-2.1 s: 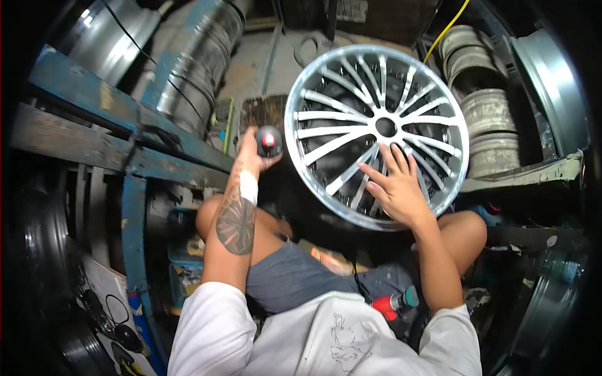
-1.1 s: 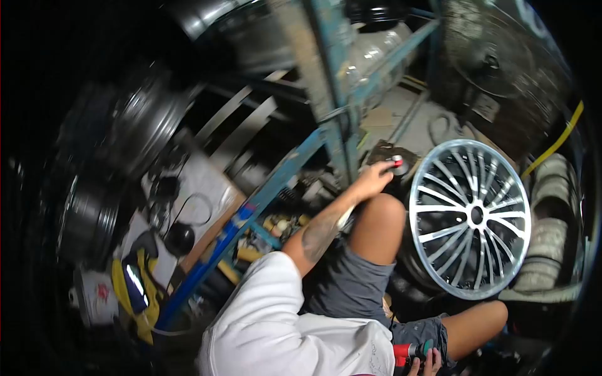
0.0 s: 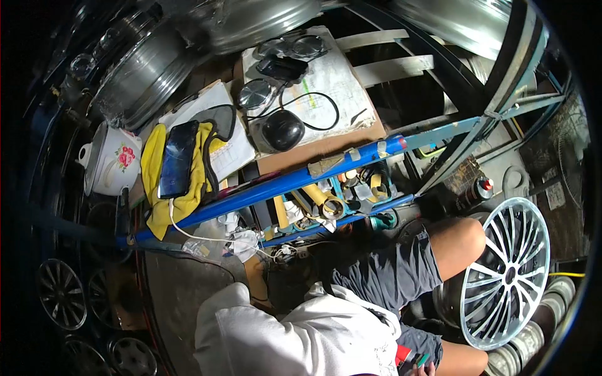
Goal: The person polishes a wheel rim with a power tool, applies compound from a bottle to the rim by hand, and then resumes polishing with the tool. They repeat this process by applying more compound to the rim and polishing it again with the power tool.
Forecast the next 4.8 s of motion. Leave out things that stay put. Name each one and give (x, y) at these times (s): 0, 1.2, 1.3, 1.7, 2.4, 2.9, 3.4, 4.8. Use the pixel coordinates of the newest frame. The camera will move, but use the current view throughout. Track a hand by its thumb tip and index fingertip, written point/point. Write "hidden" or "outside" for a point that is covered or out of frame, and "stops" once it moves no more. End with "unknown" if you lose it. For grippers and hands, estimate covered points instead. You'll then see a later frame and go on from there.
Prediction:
red polisher with teal pad: (408, 357) (401, 360) (398, 361) (396, 357) (396, 357) (396, 357) (398, 354) (490, 301)
left hand: (279, 300)/(278, 299) (274, 300)/(271, 297) (275, 298)/(272, 295) (289, 287)/(287, 282) (287, 276)/(286, 269) (303, 278)/(303, 270) (419, 327)/(441, 328) (492, 298)/(490, 303)
right hand: (443, 352)/(455, 349) (431, 373)/(443, 371) outside/(438, 373) outside outside outside (388, 365)/(405, 365) (487, 305)/(485, 305)

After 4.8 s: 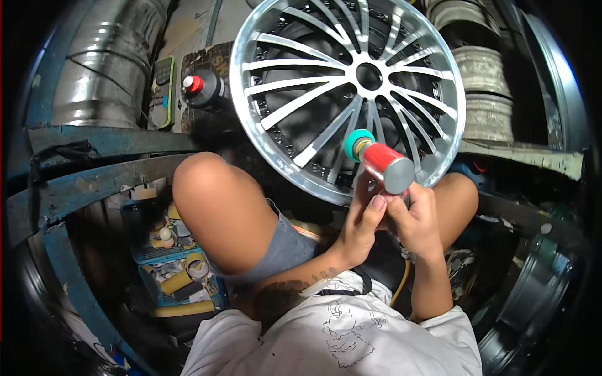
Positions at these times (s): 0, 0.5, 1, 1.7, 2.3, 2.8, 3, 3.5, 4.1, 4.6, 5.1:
red polisher with teal pad: (381, 163) (331, 181) (317, 187) (314, 187) (313, 187) (317, 187) (317, 187) (320, 187) (322, 185) (327, 185) (330, 180)
left hand: (374, 192)/(384, 167) (357, 198)/(352, 171) (338, 190)/(347, 173) (336, 191)/(344, 169) (334, 190)/(343, 167) (338, 186)/(346, 170) (337, 183)/(347, 169) (343, 188)/(348, 173) (346, 185)/(355, 169) (355, 196)/(358, 173) (364, 197)/(354, 165)
right hand: (381, 196)/(380, 184) (334, 207)/(342, 188) (323, 214)/(334, 192) (323, 212)/(329, 185) (319, 212)/(331, 186) (320, 212)/(332, 186) (324, 213)/(334, 188) (327, 213)/(337, 188) (330, 211)/(338, 184) (335, 210)/(344, 184) (332, 205)/(346, 184)

